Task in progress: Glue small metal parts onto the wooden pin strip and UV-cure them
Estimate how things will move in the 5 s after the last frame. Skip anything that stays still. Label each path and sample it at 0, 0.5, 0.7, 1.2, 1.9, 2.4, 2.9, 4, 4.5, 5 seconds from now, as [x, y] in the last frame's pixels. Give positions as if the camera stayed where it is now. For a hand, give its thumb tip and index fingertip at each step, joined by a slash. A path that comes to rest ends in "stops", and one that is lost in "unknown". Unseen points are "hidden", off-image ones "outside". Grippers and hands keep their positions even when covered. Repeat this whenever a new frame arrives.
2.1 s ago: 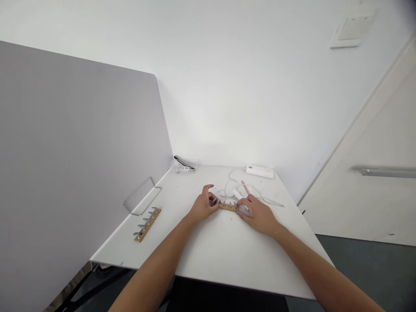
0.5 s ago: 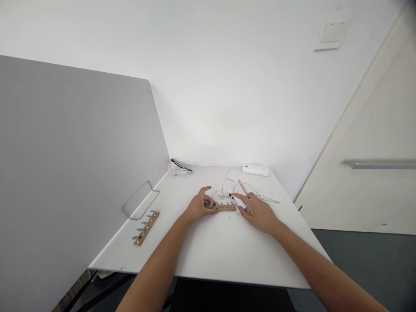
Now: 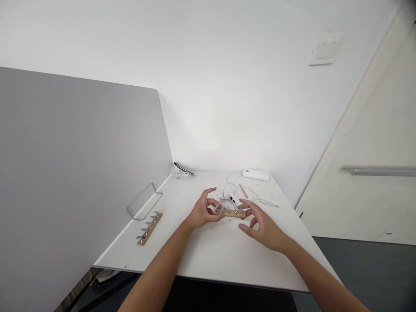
wooden strip with metal pins: [231, 213] [237, 218] [241, 219] [289, 222] [277, 192] [275, 190] [272, 185] stops
left hand: [225, 217]/[216, 190] [230, 222]/[225, 200] [230, 225]/[228, 205] [226, 223]/[228, 208] [226, 223]/[226, 210] [227, 224]/[226, 209] [227, 225]/[225, 213] [228, 226]/[224, 214] [227, 225]/[224, 213] [219, 213]/[218, 198]
right hand: [241, 224]/[240, 200] [242, 223]/[243, 218] [250, 224]/[250, 220] [294, 228]/[299, 228] [275, 196]/[283, 199] [272, 193]/[280, 197] [268, 188]/[276, 193] [272, 187]/[279, 191] [274, 188]/[281, 191] [273, 187]/[285, 190]

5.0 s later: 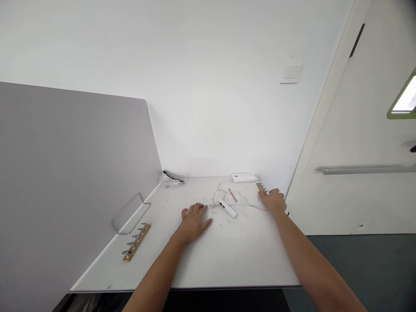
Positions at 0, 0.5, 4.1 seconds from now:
pink pen tool: [233, 195] [233, 195] [226, 216]
right hand: [261, 190]/[272, 193] [264, 187]/[279, 188] [227, 219]/[227, 222]

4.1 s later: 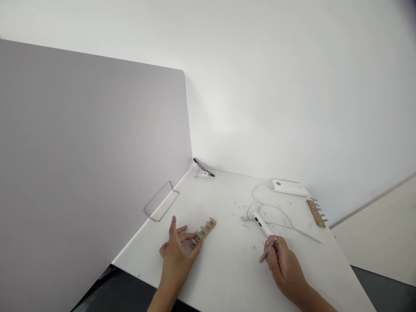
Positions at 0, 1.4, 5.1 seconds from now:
pink pen tool: [269, 246] [284, 227] hidden
right hand: [268, 248]/[266, 249] [287, 226]/[283, 227] unknown

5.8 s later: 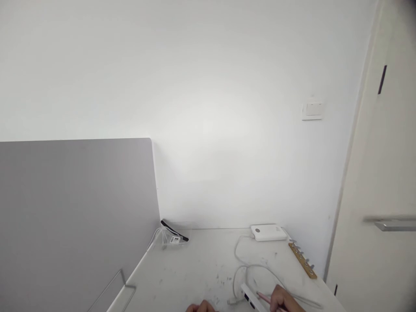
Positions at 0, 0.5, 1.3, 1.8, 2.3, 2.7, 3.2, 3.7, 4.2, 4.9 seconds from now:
pink pen tool: hidden [287, 303] [292, 310] [290, 306] [289, 311] outside outside outside [247, 293] [247, 300]
small metal pin with nail tip: hidden outside [238, 308] outside outside outside outside outside outside outside

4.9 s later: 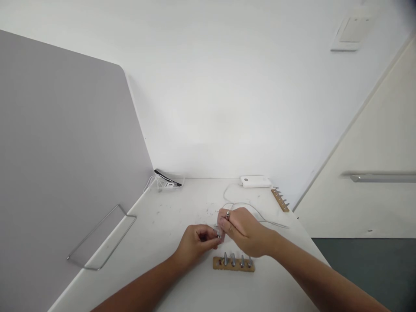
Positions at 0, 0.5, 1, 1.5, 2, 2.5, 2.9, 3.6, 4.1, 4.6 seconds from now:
pink pen tool: [226, 223] [227, 221] [227, 212] [221, 222] [223, 231] [224, 215] [219, 222] [222, 222] [231, 226] [240, 224]
right hand: [218, 220]/[223, 237] [220, 221]/[228, 237] [223, 210]/[224, 219] [217, 221]/[215, 228] [217, 232]/[223, 247] [220, 216]/[223, 225] [216, 223]/[216, 233] [217, 222]/[222, 240] [224, 227]/[231, 239] [239, 223]/[232, 226]

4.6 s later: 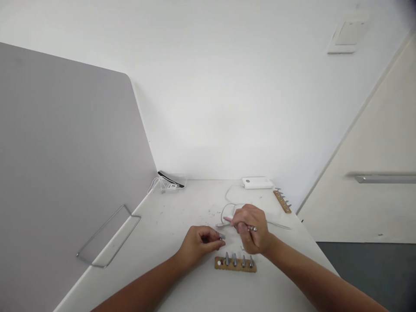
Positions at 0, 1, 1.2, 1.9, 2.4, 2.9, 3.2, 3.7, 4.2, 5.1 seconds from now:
pink pen tool: [240, 224] [240, 199] [239, 199] [240, 194] [236, 187] [241, 181] [241, 180] [233, 183] [223, 190] [226, 196]
white handheld UV lamp: hidden [244, 232] [244, 232] [238, 219] [233, 201] [233, 201] [233, 201] [233, 201] hidden hidden
white cable: [233, 204] [233, 204] [233, 204] [229, 205] [225, 192] [228, 189] [227, 188] [224, 194] [221, 200] [221, 200]
right hand: [239, 223]/[233, 225] [237, 203]/[235, 203] [234, 215]/[235, 207] [234, 204]/[236, 198] [234, 190]/[234, 187] [234, 185]/[236, 182] [233, 184]/[238, 179] [227, 189]/[231, 184] [222, 192]/[217, 194] [225, 200]/[220, 197]

